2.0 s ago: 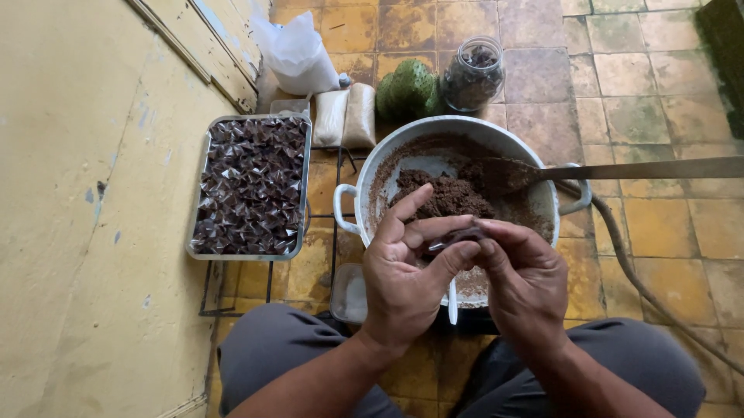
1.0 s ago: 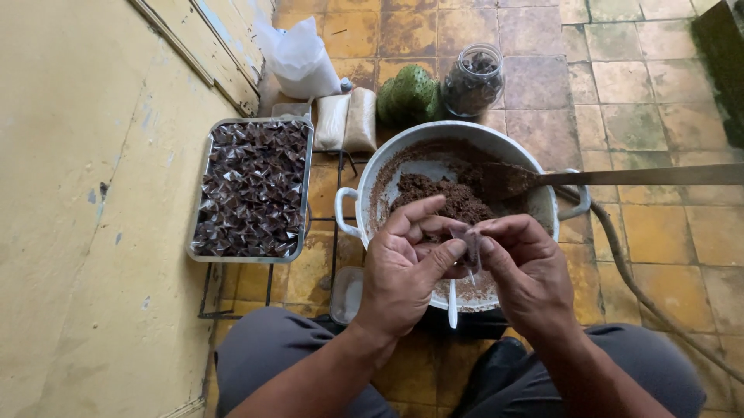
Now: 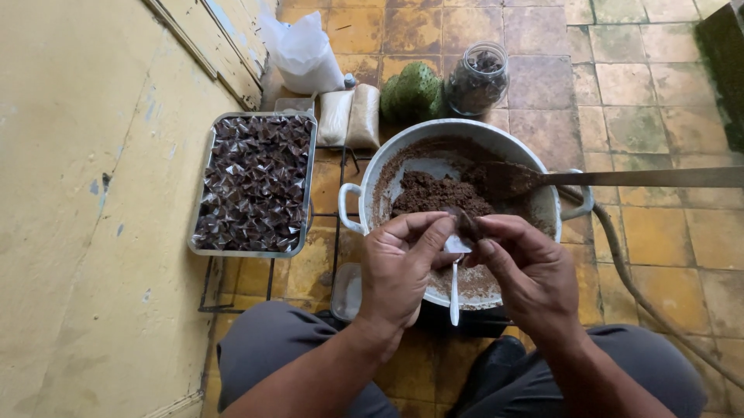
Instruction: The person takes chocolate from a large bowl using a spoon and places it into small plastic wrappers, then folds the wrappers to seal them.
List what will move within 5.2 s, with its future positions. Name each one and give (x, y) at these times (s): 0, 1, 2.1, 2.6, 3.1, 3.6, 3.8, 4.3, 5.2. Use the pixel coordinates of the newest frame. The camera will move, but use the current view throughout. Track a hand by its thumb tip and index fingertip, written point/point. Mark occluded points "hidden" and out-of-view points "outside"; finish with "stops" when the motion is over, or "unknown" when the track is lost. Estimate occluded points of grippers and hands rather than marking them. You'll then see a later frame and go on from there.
small clear plastic wrapper with chocolate: (463, 229) (462, 241) (464, 253) (465, 254) (465, 255) (459, 256) (460, 256) (453, 249) (459, 251)
left hand: (448, 222)/(449, 219) (447, 227)/(448, 225) (446, 231)/(448, 235) (447, 232)/(450, 234) (448, 233)/(450, 236) (448, 236)/(451, 236) (447, 238)/(449, 238) (438, 228)/(438, 228) (452, 238)/(453, 239)
right hand: (481, 243)/(476, 222) (474, 258)/(469, 225) (477, 267)/(470, 236) (477, 269)/(468, 241) (476, 266)/(468, 248) (472, 261)/(464, 250) (471, 263)/(463, 250) (486, 256)/(473, 250) (467, 259)/(471, 260)

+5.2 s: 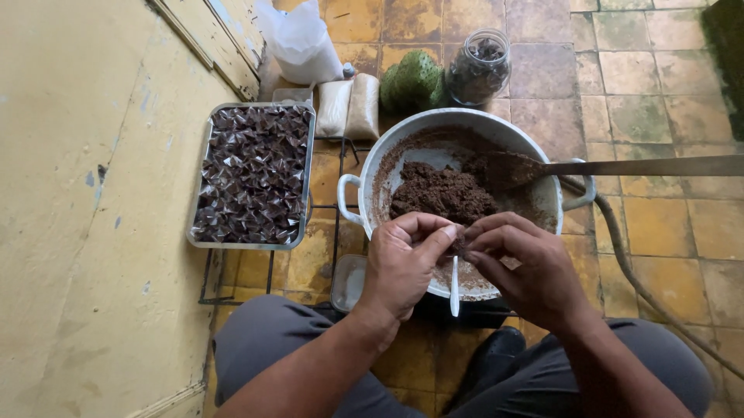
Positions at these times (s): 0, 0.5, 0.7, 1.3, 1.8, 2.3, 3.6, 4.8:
small clear plastic wrapper with chocolate: (459, 242) (465, 241) (470, 237) (469, 239) (470, 223) (475, 224) (477, 223) (481, 232)
left hand: (453, 229)/(453, 230) (458, 239)/(464, 238) (472, 255)/(466, 235) (473, 255)/(471, 234) (464, 231)/(457, 213) (476, 234)/(469, 213) (477, 230)/(480, 218) (495, 250)/(487, 220)
right hand: (467, 250)/(471, 251) (472, 246)/(472, 255) (475, 247)/(475, 257) (482, 242)/(480, 251) (482, 235)/(484, 222) (484, 230)/(484, 214) (475, 230)/(476, 220) (492, 229)/(483, 221)

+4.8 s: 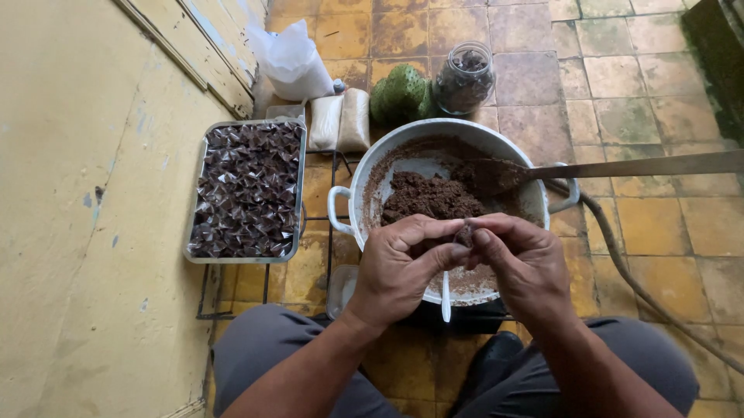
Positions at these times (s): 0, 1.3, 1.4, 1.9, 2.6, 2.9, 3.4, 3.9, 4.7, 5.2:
small clear plastic wrapper with chocolate: (464, 236) (464, 236) (463, 235) (461, 233) (458, 231) (456, 238) (446, 234) (455, 241) (451, 235) (457, 241)
left hand: (475, 251)/(468, 223) (468, 247)/(464, 220) (467, 245)/(462, 218) (453, 238)/(452, 218) (449, 241)/(446, 210) (439, 231)/(444, 219) (428, 229)/(432, 214) (437, 242)/(437, 208) (426, 235)/(427, 212) (433, 242)/(436, 217)
right hand: (476, 233)/(467, 225) (487, 229)/(461, 220) (485, 234)/(462, 218) (480, 242)/(463, 218) (482, 223)/(464, 216) (480, 226)/(464, 222) (459, 249)/(464, 211) (448, 258)/(444, 233) (479, 252)/(473, 219) (473, 255)/(477, 247)

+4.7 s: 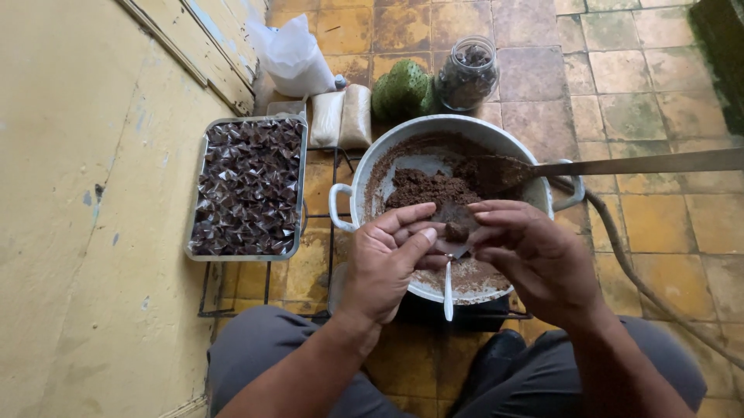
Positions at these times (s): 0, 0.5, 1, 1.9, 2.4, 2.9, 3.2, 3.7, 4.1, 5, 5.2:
left hand: (430, 232)/(431, 208) (437, 239)/(440, 214) (446, 246)/(455, 229) (461, 251)/(455, 232) (440, 226)/(441, 217) (449, 239)/(450, 220) (457, 243)/(461, 227) (454, 243)/(460, 229) (459, 242)/(462, 226) (457, 232)/(462, 236) (446, 234)/(454, 234)
right hand: (485, 249)/(478, 216) (478, 252)/(483, 244) (477, 243)/(482, 242) (477, 245)/(478, 244) (479, 241)/(487, 221) (470, 250)/(471, 222) (470, 250)/(468, 227) (472, 251)/(476, 224) (475, 249)/(476, 227) (464, 237)/(459, 226) (474, 234)/(466, 224)

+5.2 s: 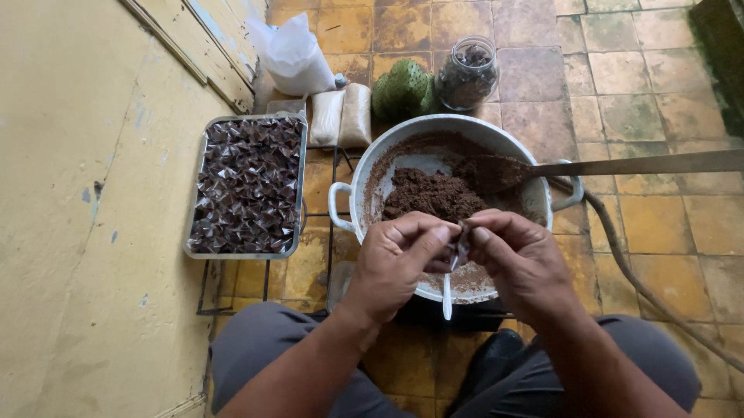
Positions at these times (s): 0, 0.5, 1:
left hand: (447, 235)/(455, 235) (463, 248)/(462, 229) (448, 234)/(451, 225)

